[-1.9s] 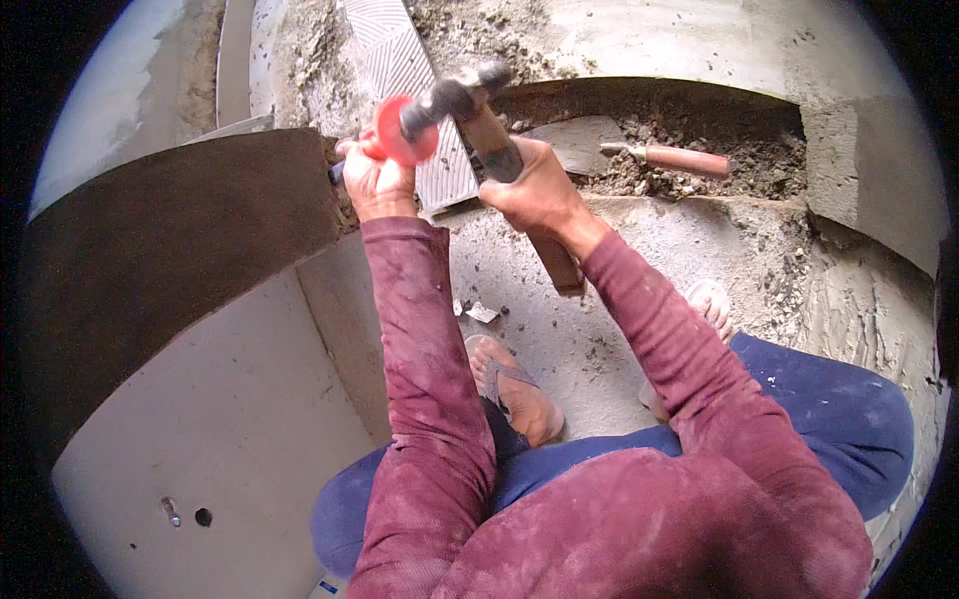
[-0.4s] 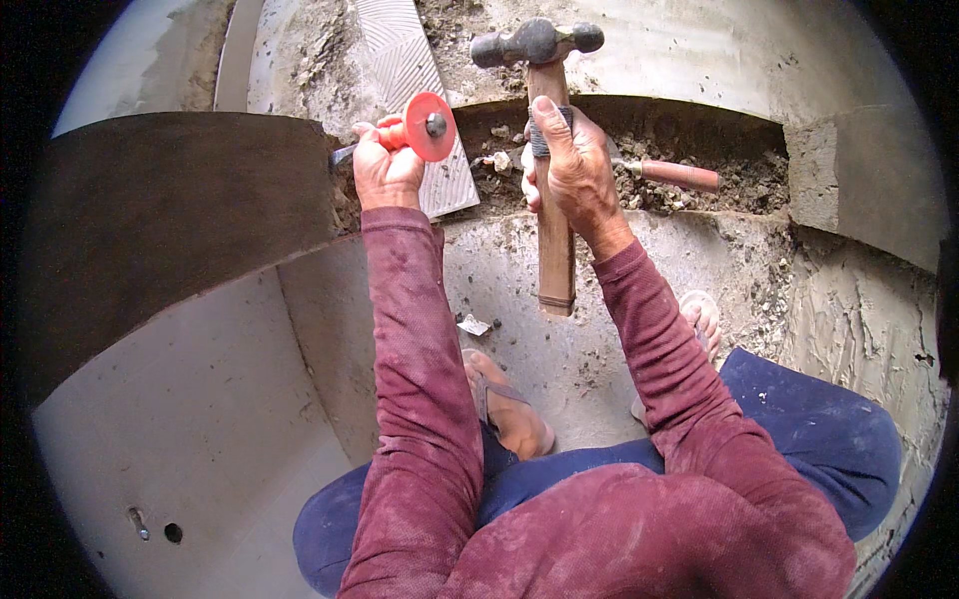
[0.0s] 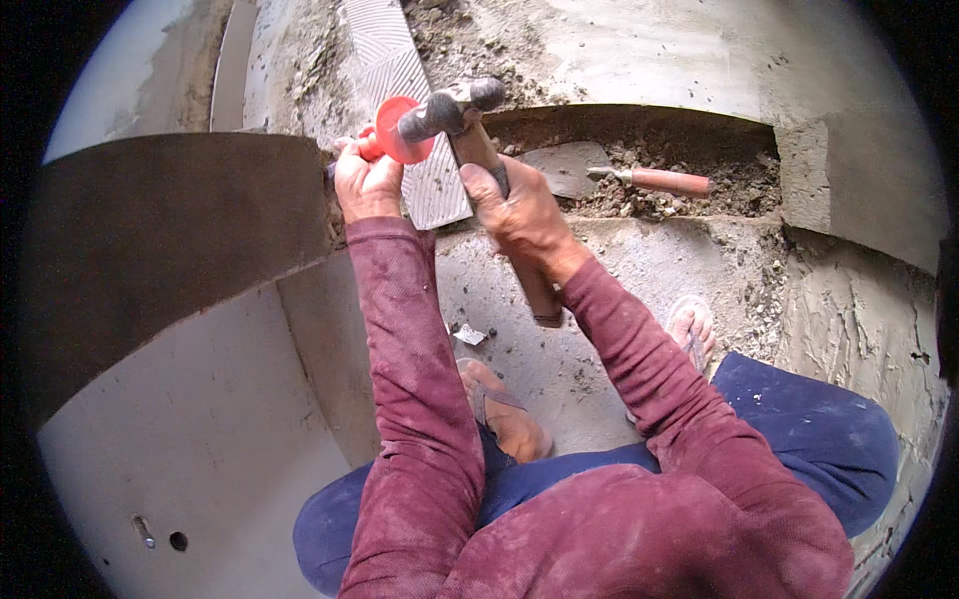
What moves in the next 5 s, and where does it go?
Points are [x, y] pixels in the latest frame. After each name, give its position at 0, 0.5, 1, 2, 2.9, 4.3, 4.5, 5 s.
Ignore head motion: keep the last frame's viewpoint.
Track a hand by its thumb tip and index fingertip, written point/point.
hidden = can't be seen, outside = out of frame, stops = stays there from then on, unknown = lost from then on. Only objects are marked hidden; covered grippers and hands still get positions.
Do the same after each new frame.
chisel with orange grip and guard: [375, 145] [443, 169] [404, 187] [412, 175] [398, 166] [364, 163] [385, 169] [411, 189]
ball-peen hammer with wooden handle: [491, 180] [574, 157] [540, 182] [560, 230] [522, 219] [558, 181] [549, 190] [584, 196]
left hand: [347, 133]/[340, 135] [405, 149]/[417, 148] [360, 169]/[379, 166] [380, 157]/[393, 160] [358, 145]/[376, 153] [339, 149]/[350, 158] [349, 151]/[370, 152] [386, 163]/[399, 168]
right hand: [470, 166]/[481, 178] [551, 126]/[553, 155] [517, 142]/[520, 170] [533, 218]/[542, 224] [500, 225]/[507, 224] [515, 166]/[519, 177] [521, 192]/[527, 185] [554, 179]/[562, 185]

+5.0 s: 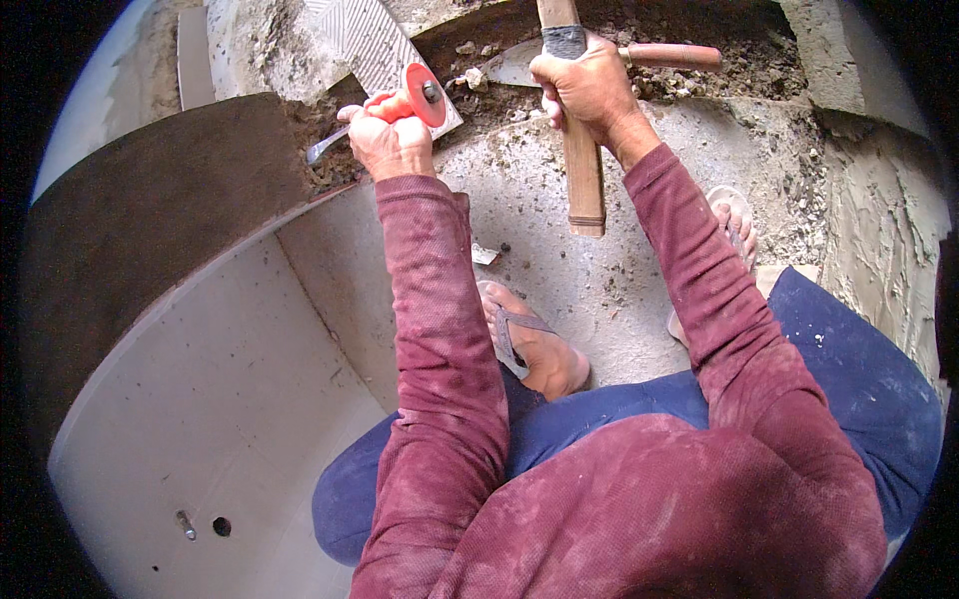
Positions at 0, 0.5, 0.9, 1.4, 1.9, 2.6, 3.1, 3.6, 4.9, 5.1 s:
chisel with orange grip and guard: [381, 114] [353, 113] [344, 118] [334, 120] [339, 113] [497, 148] [493, 210] stops
ball-peen hammer with wooden handle: [569, 75] [525, 70] [452, 110] [473, 79] [498, 28] [609, 21] [610, 63] [566, 75] stops
long narrow tile strip: [372, 33] [372, 33] [372, 33] [372, 33] [372, 33] [372, 33] [372, 33] [352, 31] [300, 72] [296, 60]
left hand: [351, 96]/[366, 98] [306, 119]/[324, 111] [304, 121]/[310, 115] [314, 101]/[303, 115] [307, 119]/[320, 112] [512, 147]/[493, 138] [464, 252]/[461, 220] [420, 151]/[435, 142] [356, 181]/[368, 156] [361, 177]/[374, 152]
right hand: [532, 65]/[543, 70] [494, 68]/[507, 74] [448, 123]/[456, 106] [464, 83]/[466, 72] [451, 61]/[468, 67] [583, 26]/[604, 10] [560, 44]/[578, 18] [403, 84]/[413, 57] [321, 125]/[334, 95] [324, 124]/[339, 95]

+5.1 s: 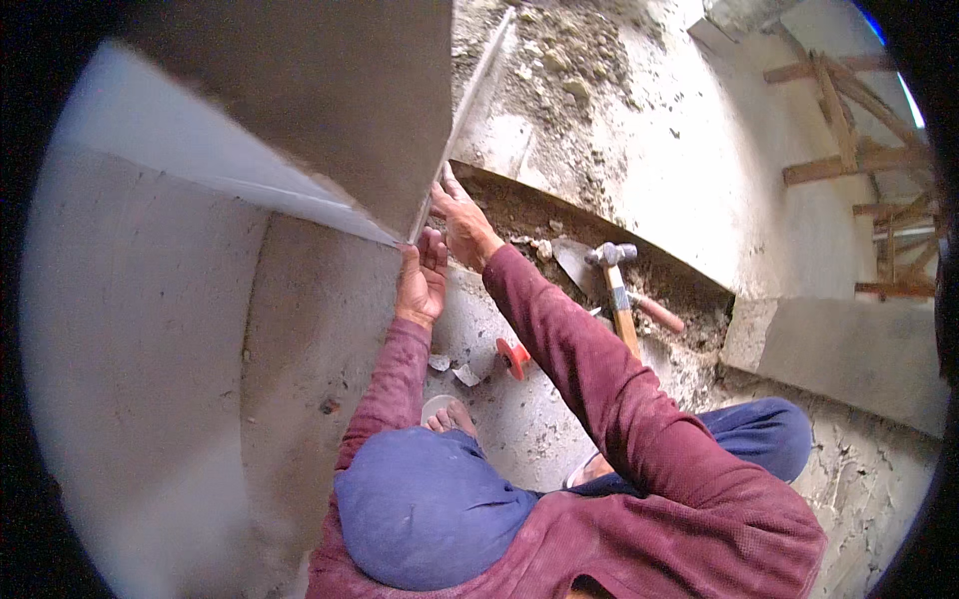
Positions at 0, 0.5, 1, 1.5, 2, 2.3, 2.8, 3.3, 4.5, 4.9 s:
long narrow tile strip: [462, 117] [439, 189] hidden hidden hidden [459, 122] [457, 133] [452, 142] [427, 170] [418, 195]
left hand: [406, 246]/[421, 233] [416, 244]/[428, 241] [423, 228]/[346, 209] [439, 226]/[357, 197] [402, 262]/[331, 239] [415, 252]/[334, 222] [411, 253]/[315, 225] [404, 260]/[303, 231] [354, 264]/[318, 243] [381, 261]/[291, 231]
right hand: [432, 184]/[442, 169] [433, 187]/[444, 170] [437, 188]/[442, 175] [453, 170]/[455, 154] [444, 172]/[449, 163] [432, 173]/[449, 160] [422, 184]/[439, 173] [418, 185]/[441, 172] [411, 191]/[439, 180] [418, 181]/[438, 167]

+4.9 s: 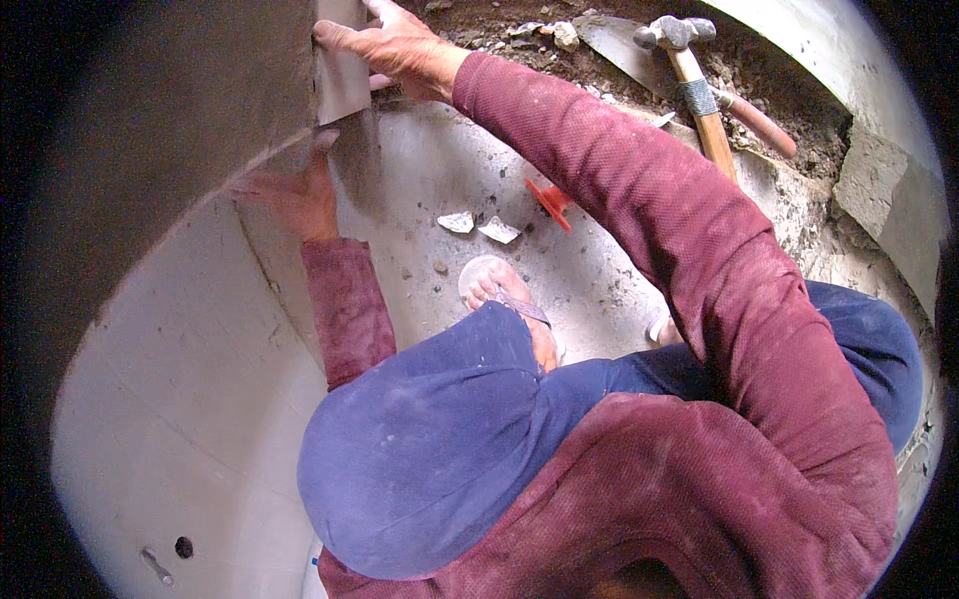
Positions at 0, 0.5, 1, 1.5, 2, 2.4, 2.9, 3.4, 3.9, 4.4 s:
long narrow tile strip: [342, 37] outside outside hidden outside outside outside outside stops
left hand: [337, 138]/[229, 172] [356, 95]/[259, 109] [336, 79]/[304, 79] [393, 87]/[260, 136] [359, 159]/[296, 169] [360, 146]/[299, 155] [353, 164]/[290, 165] stops
right hand: [311, 33]/outside [317, 43]/outside [322, 37]/[367, 5] [370, 47]/outside [411, 29]/outside [363, 13]/outside [350, 48]/outside [347, 57]/outside [331, 47]/outside [322, 31]/outside

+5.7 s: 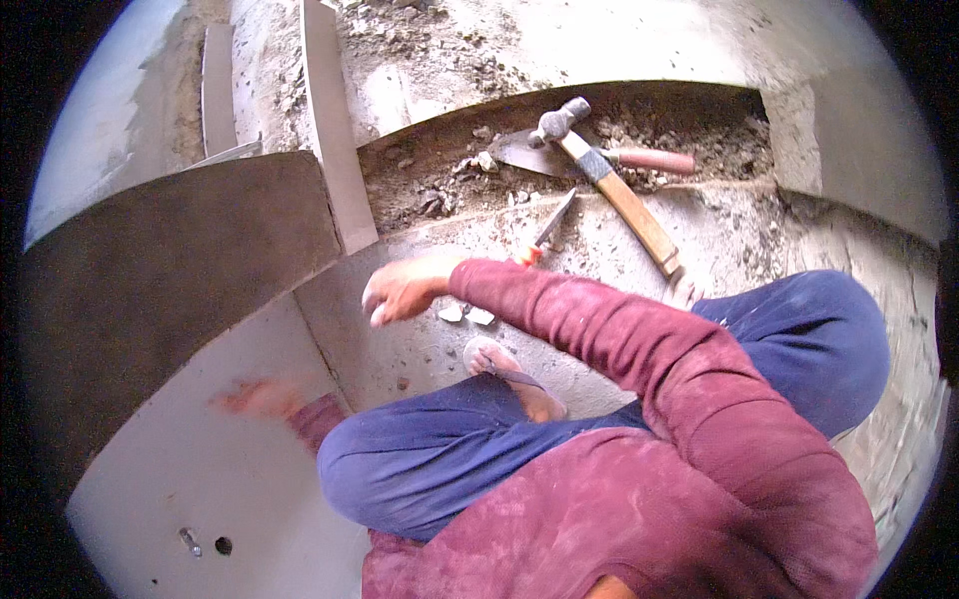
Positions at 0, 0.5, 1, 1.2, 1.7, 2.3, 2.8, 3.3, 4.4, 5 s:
chisel with orange grip and guard: [536, 249] [536, 249] [536, 249] [536, 249] [536, 249] [536, 249] [536, 249] [536, 249] [527, 257] [566, 34]
ball-peen hammer with wooden handle: [601, 174] [601, 174] [601, 174] [601, 174] [601, 174] [601, 174] [601, 174] [601, 174] [600, 180] [568, 178]
long narrow tile strip: [331, 120] [331, 120] [331, 120] [321, 129] [323, 147] [335, 120] [364, 114] [360, 103] [374, 67] [374, 67]
right hand: [379, 325]/[381, 316] [418, 567]/[367, 538] [351, 203]/[360, 181] [337, 214]/[351, 178] [322, 234]/[344, 183] [348, 214]/[365, 161] [406, 174]/[393, 170] [410, 169]/[414, 158] [601, 186]/[605, 167] [559, 201]/[548, 168]

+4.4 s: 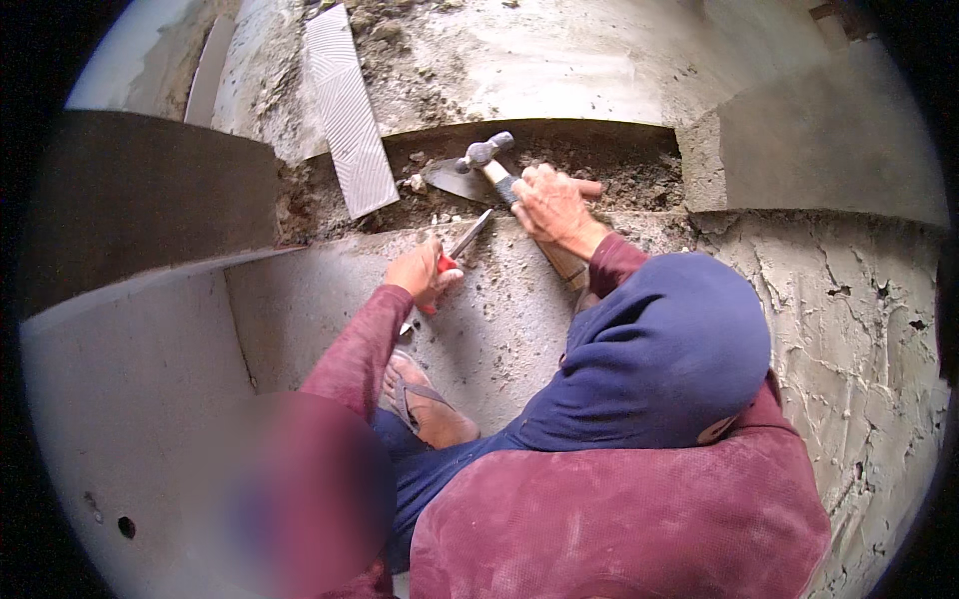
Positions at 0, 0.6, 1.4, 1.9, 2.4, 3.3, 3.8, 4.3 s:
chisel with orange grip and guard: [447, 264] [446, 56] outside outside [595, 72] [649, 175] [654, 182] [665, 180]
ball-peen hammer with wooden handle: [521, 201] [491, 199] [532, 204] [620, 188] [743, 226] [689, 278] [660, 216] [633, 189]
left hand: [455, 273]/[436, 255] [447, 33]/[464, 41] outside outside [600, 43]/[621, 64] [661, 152]/[658, 165] [661, 155]/[665, 164] [673, 155]/[671, 165]
right hand: [522, 208]/[528, 192] [483, 220]/[477, 189] [528, 213]/[534, 191] [581, 207]/[583, 189] [703, 249]/[717, 220] [666, 303]/[689, 244] [651, 249]/[664, 203] [622, 221]/[642, 195]

